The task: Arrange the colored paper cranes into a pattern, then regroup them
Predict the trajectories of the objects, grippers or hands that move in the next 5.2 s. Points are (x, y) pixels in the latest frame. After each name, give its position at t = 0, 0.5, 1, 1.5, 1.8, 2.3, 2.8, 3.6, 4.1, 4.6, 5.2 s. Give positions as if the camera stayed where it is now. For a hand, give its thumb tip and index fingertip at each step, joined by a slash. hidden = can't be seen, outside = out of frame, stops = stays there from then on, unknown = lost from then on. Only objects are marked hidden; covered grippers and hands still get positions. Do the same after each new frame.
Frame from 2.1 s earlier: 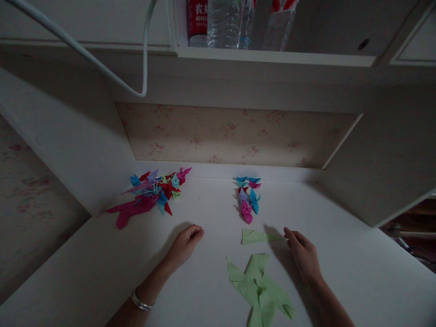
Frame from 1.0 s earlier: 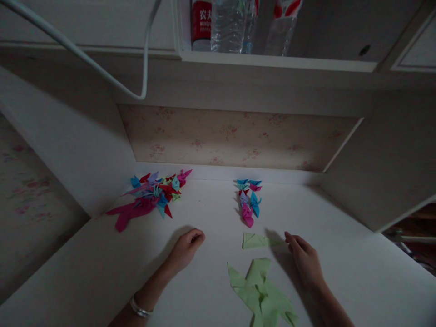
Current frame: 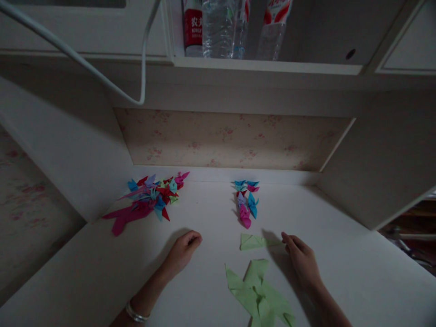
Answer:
red paper crane: (166, 194) (166, 194) (166, 192) (166, 190) (166, 189) (198, 241) (200, 241) (201, 243) (216, 227) (270, 213) (259, 224)
left hand: (201, 238)/(201, 243) (202, 239)/(202, 245) (179, 198)/(179, 195) unknown

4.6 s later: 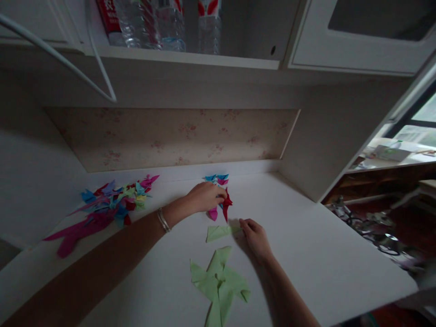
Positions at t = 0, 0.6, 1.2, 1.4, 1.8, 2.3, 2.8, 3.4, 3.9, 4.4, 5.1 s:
red paper crane: (226, 203) (223, 215) (224, 214) (223, 215) (225, 214) (224, 215) (224, 215) (221, 211) stops
left hand: (223, 200)/(226, 201) (223, 205)/(227, 208) (223, 205)/(227, 207) (224, 205)/(227, 208) (223, 205)/(226, 207) (222, 205)/(223, 207) (223, 206)/(228, 206) (204, 225)/(207, 220) (163, 256)/(168, 253) (157, 253)/(165, 248) (156, 247)/(157, 253)

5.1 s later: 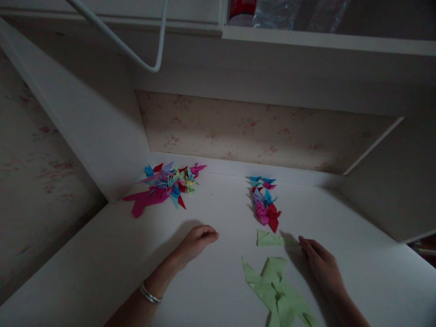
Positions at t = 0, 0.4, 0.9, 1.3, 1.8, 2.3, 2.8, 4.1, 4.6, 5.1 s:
magenta paper crane: (197, 169) (197, 169) (197, 169) (197, 169) (197, 169) (197, 169) (203, 169) (208, 173) (214, 164) (234, 210)
right hand: (301, 239)/(299, 245) (300, 240)/(298, 247) (300, 239)/(298, 245) (307, 237)/(303, 243) (224, 181)/(224, 185) (191, 171)/(192, 169) (205, 166)/(205, 165) (205, 174)/(207, 171) (211, 165)/(211, 164) (241, 212)/(237, 209)

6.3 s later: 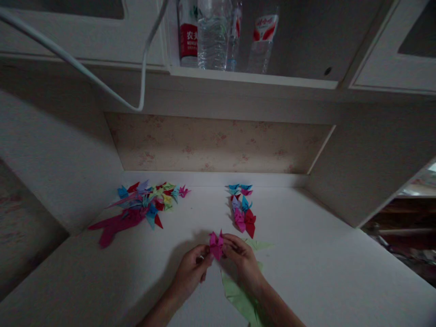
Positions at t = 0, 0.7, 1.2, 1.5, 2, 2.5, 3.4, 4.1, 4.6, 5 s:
magenta paper crane: (217, 245) (214, 254) (218, 252) (214, 247) (230, 237) (268, 220) (271, 215) (264, 204) stops
right hand: (224, 247)/(221, 237) (219, 251)/(217, 252) (221, 246)/(219, 250) (222, 245)/(220, 248) (237, 237)/(235, 239) (277, 220)/(273, 220) (272, 215)/(268, 210) (265, 207)/(265, 209) (262, 202)/(264, 206) (272, 205)/(268, 202)

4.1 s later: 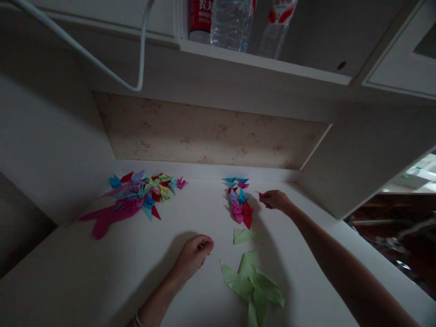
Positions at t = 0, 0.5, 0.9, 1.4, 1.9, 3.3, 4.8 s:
left hand: (213, 243)/(214, 247) (214, 244)/(214, 247) (214, 244)/(215, 247) (214, 243)/(215, 247) (214, 244)/(215, 249) (215, 242)/(215, 248) (150, 205)/(151, 205)
right hand: (262, 200)/(261, 202) (259, 195)/(260, 198) (268, 198)/(264, 195) (262, 197)/(257, 194) (258, 198)/(256, 195) unknown

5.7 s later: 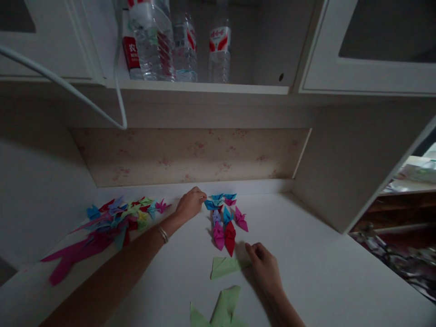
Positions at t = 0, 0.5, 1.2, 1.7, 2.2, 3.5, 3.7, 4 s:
blue paper crane: (211, 203) (231, 198) (231, 204) (228, 208) stops
left hand: (204, 198)/(207, 200) (225, 198)/(226, 198) (228, 201)/(224, 202) (226, 204)/(222, 204) (197, 225)/(200, 225) (138, 269)/(123, 280) stops

